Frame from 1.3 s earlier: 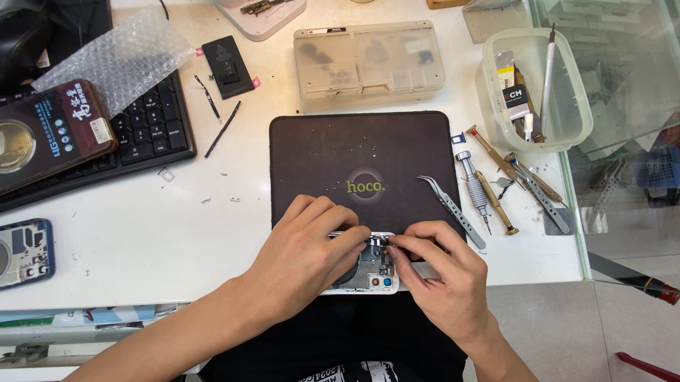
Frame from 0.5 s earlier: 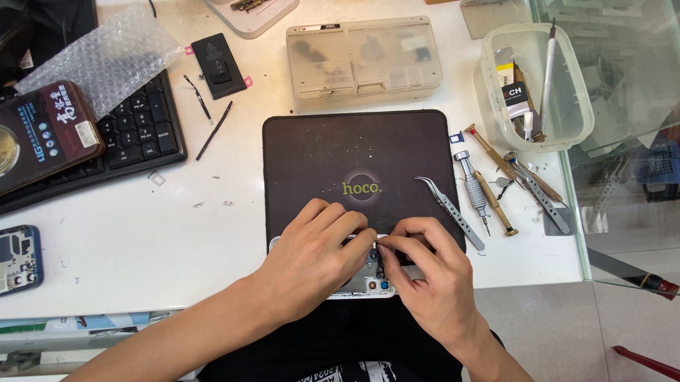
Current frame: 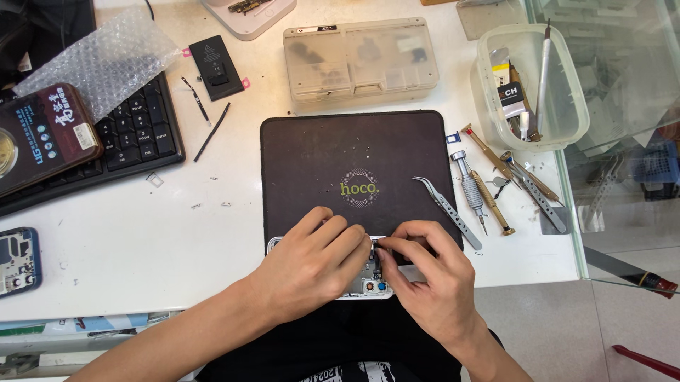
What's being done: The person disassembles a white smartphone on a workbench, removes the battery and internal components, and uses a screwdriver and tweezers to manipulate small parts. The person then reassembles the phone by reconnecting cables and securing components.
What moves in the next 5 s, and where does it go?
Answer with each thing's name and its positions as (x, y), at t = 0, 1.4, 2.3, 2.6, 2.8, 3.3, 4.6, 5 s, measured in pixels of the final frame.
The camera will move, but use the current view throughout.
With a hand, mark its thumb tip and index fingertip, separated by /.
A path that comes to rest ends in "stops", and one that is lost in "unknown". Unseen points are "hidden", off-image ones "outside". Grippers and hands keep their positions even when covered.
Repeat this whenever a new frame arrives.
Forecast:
left hand: (349, 258)/(362, 236) (350, 256)/(364, 240) (357, 249)/(355, 244) (352, 257)/(360, 243) (357, 260)/(359, 245) (341, 263)/(356, 243) (351, 251)/(347, 250) (351, 253)/(347, 250)

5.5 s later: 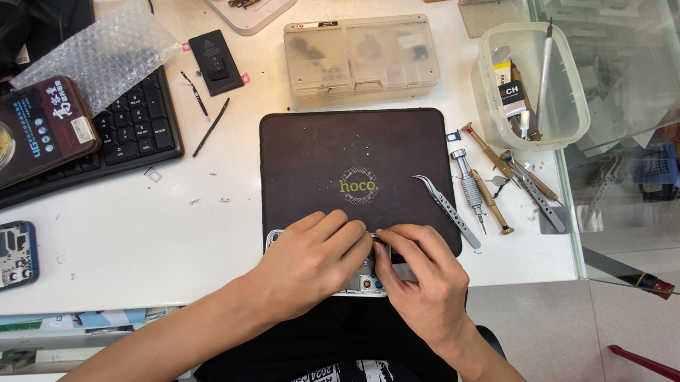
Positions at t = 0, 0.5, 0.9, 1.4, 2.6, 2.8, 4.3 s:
left hand: (349, 254)/(359, 239) (334, 259)/(347, 239) (330, 264)/(345, 241) (364, 248)/(354, 247) (350, 257)/(363, 235) (349, 255)/(362, 235) (357, 256)/(355, 246)
right hand: (377, 245)/(382, 232) (388, 243)/(383, 227) (380, 252)/(374, 239) (392, 252)/(385, 234) (381, 249)/(381, 236) stops

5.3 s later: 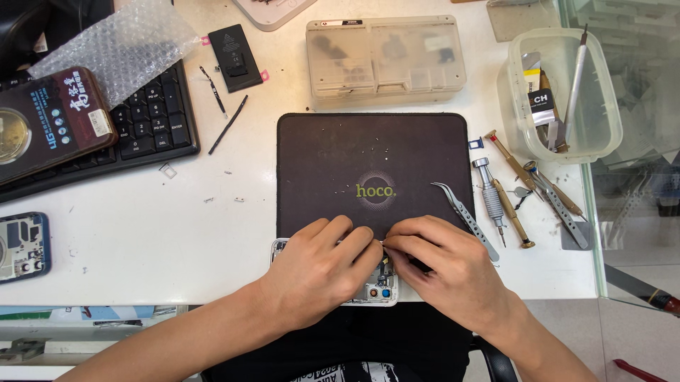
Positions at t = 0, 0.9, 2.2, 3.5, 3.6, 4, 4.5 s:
white smartphone housing: (339, 273) (335, 272) (335, 272) (331, 274) (330, 275) (335, 353) outside
left hand: (358, 261)/(367, 249) (358, 262)/(356, 253) (348, 247)/(344, 240) (348, 250)/(335, 239) (348, 255)/(332, 246) (354, 341)/(336, 337) outside
right hand: (390, 254)/(390, 241) (384, 252)/(384, 242) (381, 258)/(374, 238) (368, 252)/(373, 240) (367, 258)/(370, 245) (376, 339)/(377, 318) outside

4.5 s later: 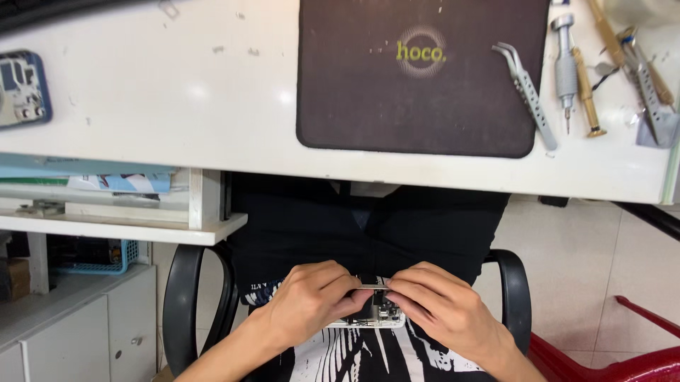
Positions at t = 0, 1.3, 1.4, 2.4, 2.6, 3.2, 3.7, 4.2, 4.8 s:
white smartphone housing: (353, 308) (359, 332) (359, 335) (359, 333) (358, 328) (361, 315) (361, 308) (359, 313) (359, 321)
left hand: (368, 295)/(356, 287) (377, 325)/(363, 318) (378, 327)/(364, 319) (377, 324)/(357, 324) (375, 320)/(363, 314) (376, 304)/(363, 298) (373, 292)/(359, 286) (368, 289)/(356, 287) (377, 301)/(359, 296)
right hand: (393, 303)/(394, 286) (397, 327)/(379, 315) (397, 327)/(378, 316) (396, 323)/(378, 316) (397, 317)/(382, 305) (399, 302)/(388, 297) (398, 289)/(389, 277) (397, 291)/(394, 277) (401, 300)/(399, 286)

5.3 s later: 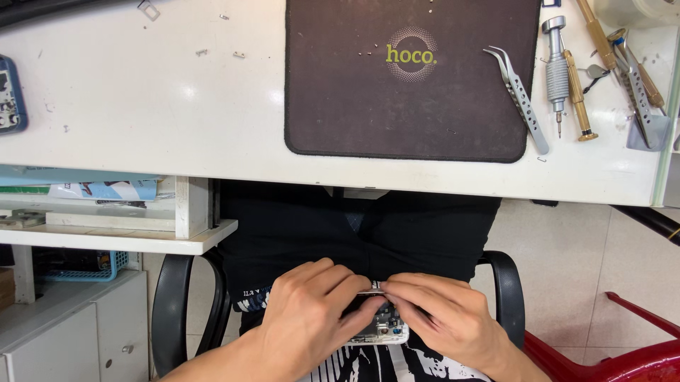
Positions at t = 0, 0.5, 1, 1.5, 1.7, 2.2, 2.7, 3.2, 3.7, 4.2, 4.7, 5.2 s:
white smartphone housing: (350, 319) (348, 317) (347, 318) (347, 314) (347, 313) (349, 308) (356, 306) (394, 205) (382, 124) (393, 118) (390, 125) (387, 121)
left hand: (380, 303)/(364, 287) (382, 303)/(360, 295) (381, 307)/(365, 285) (384, 303)/(361, 286) (382, 303)/(358, 289) (386, 303)/(357, 293) (386, 281)/(360, 256) (370, 258)/(390, 145) (361, 175)/(376, 83) (378, 173)/(374, 68) (373, 165)/(388, 84) (373, 164)/(382, 96)
right hand: (390, 298)/(388, 284) (396, 305)/(388, 290) (396, 311)/(385, 301) (401, 308)/(387, 300) (398, 307)/(389, 293) (395, 303)/(401, 286) (404, 278)/(397, 260) (461, 154)/(453, 136) (581, 82)/(585, 69) (568, 90)/(578, 76) (565, 89)/(574, 75) (563, 89)/(570, 79)

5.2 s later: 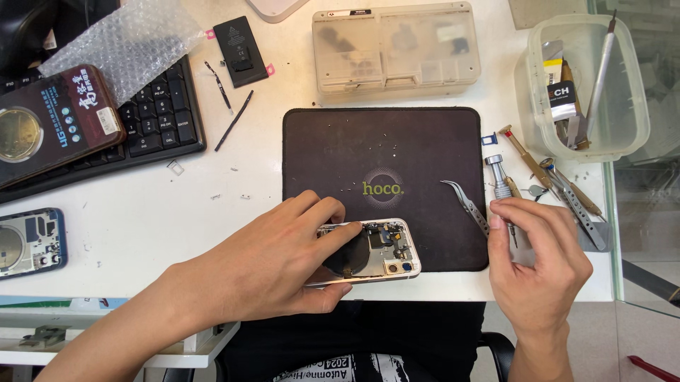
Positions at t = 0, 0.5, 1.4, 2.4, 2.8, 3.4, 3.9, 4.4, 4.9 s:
gold precision screwdriver: (523, 207) (523, 207) (523, 207) (523, 207) (523, 207) (540, 219) (439, 168) (418, 169) (414, 170)
left hand: (345, 292)/(351, 230) (344, 291)/(352, 231) (337, 296)/(350, 230) (329, 295)/(347, 223) (345, 285)/(357, 213) (352, 287)/(358, 217) stops
right hand: (496, 215)/(498, 210) (493, 217)/(495, 212) (464, 232)/(462, 219) (442, 237)/(430, 218) (526, 218)/(536, 202) (548, 233)/(562, 225) (466, 144)/(449, 151) (405, 174)/(432, 115) (402, 175)/(419, 133)

